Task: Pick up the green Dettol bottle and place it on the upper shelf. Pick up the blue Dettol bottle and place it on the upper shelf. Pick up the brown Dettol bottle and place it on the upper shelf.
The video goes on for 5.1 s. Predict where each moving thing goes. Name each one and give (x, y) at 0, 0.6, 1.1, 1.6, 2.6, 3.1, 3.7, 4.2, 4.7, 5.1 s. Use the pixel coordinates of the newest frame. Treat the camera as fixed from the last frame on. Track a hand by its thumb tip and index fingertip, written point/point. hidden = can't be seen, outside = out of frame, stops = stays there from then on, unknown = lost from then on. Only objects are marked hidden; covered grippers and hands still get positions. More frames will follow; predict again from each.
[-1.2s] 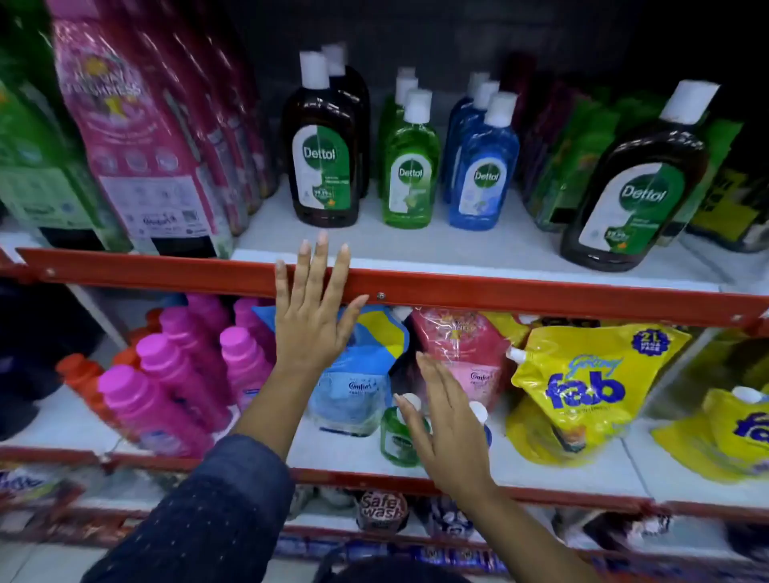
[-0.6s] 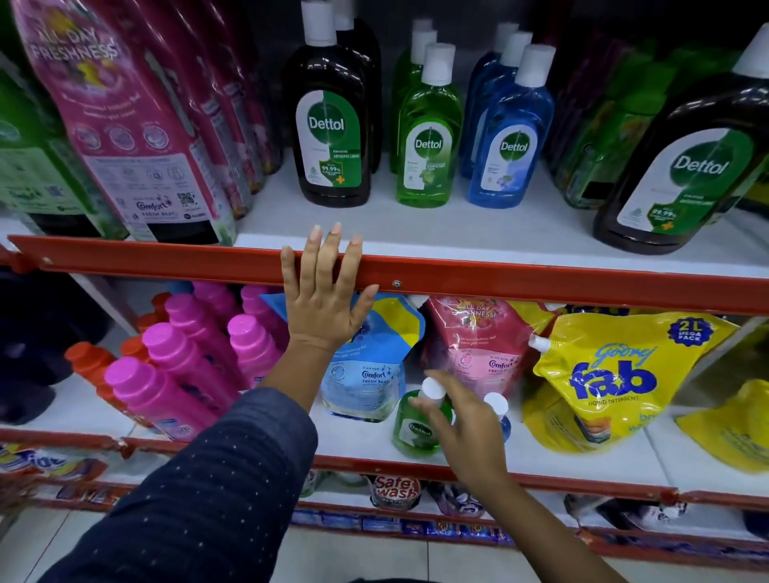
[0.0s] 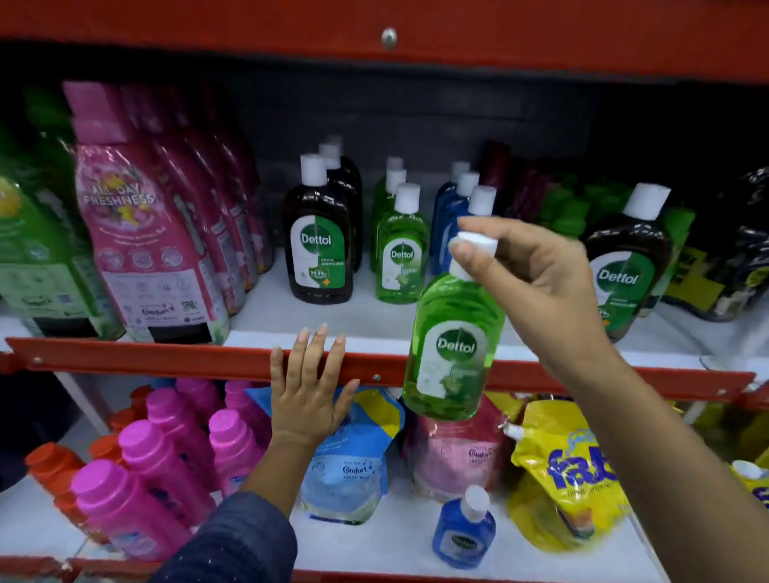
green Dettol bottle: (454, 337) (414, 273) stops
blue Dettol bottle: (464, 531) (464, 531) (464, 531) (464, 531) (499, 457) (536, 277) (495, 281) stops
right hand: (457, 245)/(458, 224) (407, 199)/(417, 189) (415, 234)/(434, 194) (460, 470)/(460, 445) (511, 417)/(522, 385) (548, 201)/(564, 172) (497, 225)/(514, 201) (629, 204)/(663, 181) (642, 201)/(646, 199) (673, 190)/(679, 178)

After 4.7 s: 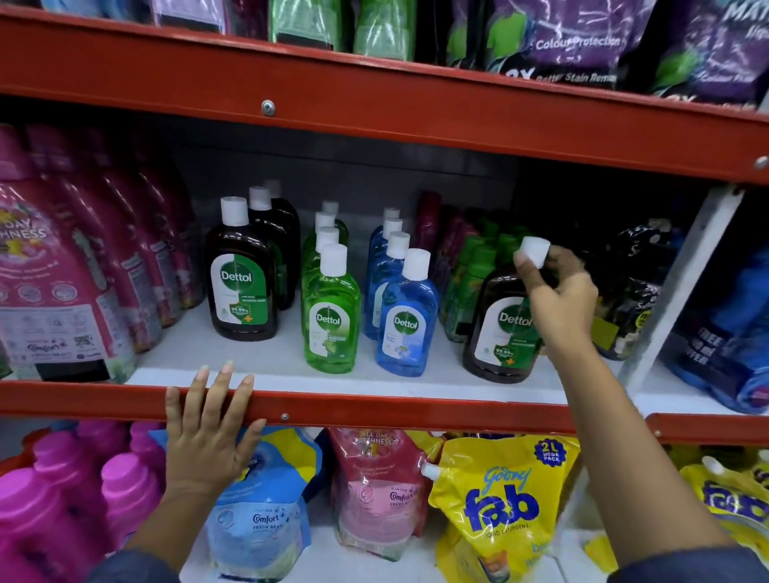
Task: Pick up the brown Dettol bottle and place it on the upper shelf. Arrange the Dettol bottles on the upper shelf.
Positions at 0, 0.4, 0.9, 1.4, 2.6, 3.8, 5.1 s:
brown Dettol bottle: (509, 319) (520, 312) (338, 338) (163, 304) (211, 309) (222, 303) (222, 303)
left hand: (261, 405)/(246, 366) (261, 410)/(248, 361) (199, 399)/(176, 354) (187, 403)/(175, 363) (112, 296)/(186, 285) (275, 288)/(310, 281) (376, 279)/(399, 279)
right hand: (525, 251)/(533, 249) (536, 244)/(546, 233) (353, 252)/(362, 233) (168, 221)/(177, 208) (216, 294)/(254, 295) (328, 311)/(342, 292) (427, 318)/(434, 293)

